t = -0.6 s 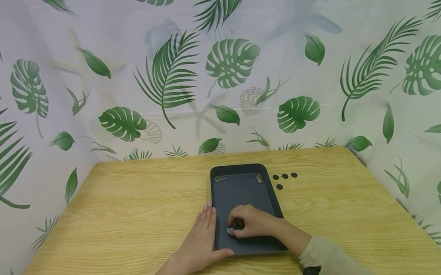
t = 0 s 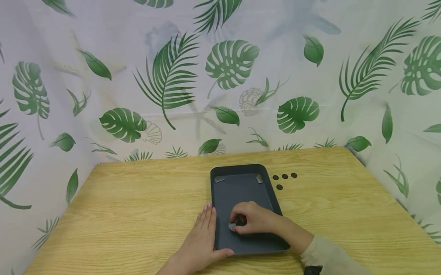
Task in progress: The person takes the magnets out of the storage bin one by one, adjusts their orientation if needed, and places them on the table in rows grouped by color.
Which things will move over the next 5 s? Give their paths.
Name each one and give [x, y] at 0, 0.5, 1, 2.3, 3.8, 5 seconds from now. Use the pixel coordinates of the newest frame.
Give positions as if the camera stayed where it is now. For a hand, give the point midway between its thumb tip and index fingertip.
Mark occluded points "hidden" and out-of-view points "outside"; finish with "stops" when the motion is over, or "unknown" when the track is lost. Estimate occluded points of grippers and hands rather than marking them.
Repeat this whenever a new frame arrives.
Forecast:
round black magnet: [232, 227] [237, 221] [247, 212] [269, 195] [285, 180] [289, 182]
right hand: [238, 218] [243, 214] [251, 206] [271, 191] [287, 178] [290, 179]

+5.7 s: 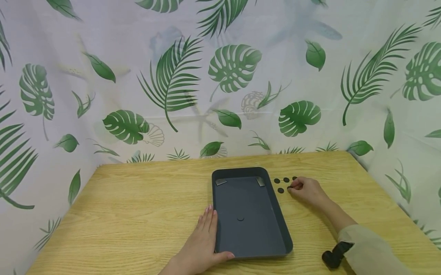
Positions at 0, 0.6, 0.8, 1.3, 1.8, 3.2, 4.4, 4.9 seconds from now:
right hand: [291, 184] [291, 185] [291, 184] [288, 182] [276, 183] [247, 201] [245, 210] [244, 213]

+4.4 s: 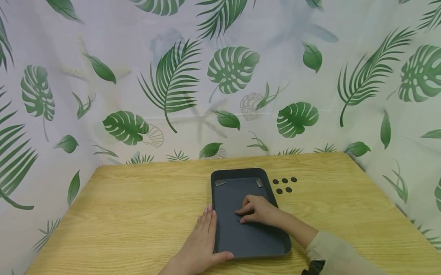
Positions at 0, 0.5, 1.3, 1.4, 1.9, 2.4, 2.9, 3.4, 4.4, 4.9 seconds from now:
round black magnet: [240, 218] [240, 219] [240, 219] [241, 219] [245, 214] [255, 203] [267, 191] [275, 185] [291, 180] [297, 182]
right hand: [244, 210] [243, 213] [245, 212] [245, 211] [249, 207] [258, 198] [269, 189] [278, 184] [293, 178] [298, 180]

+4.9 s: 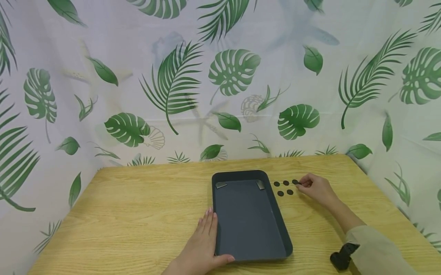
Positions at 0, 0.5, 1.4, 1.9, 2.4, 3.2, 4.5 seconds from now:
right hand: [299, 182] [299, 185] [298, 186] [301, 185] [297, 181] [282, 174] [263, 177]

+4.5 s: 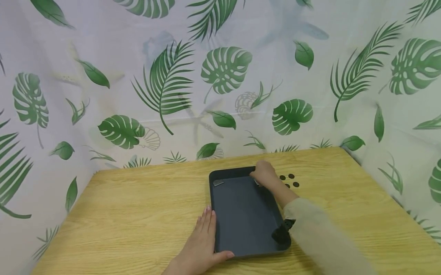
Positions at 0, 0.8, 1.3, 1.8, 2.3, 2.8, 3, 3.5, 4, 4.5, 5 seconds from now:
flat silver magnet: [257, 182] [248, 184] [242, 186] [238, 190] stops
right hand: [259, 173] [257, 177] [249, 182] [245, 186] stops

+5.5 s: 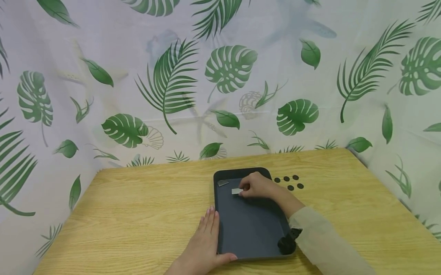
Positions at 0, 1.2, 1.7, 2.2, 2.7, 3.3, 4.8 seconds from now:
flat silver magnet: [237, 191] [243, 192] [258, 192] [273, 190] [286, 191] [288, 200] [286, 205]
right hand: [245, 188] [251, 189] [265, 189] [279, 189] [289, 190] [291, 197] [290, 199]

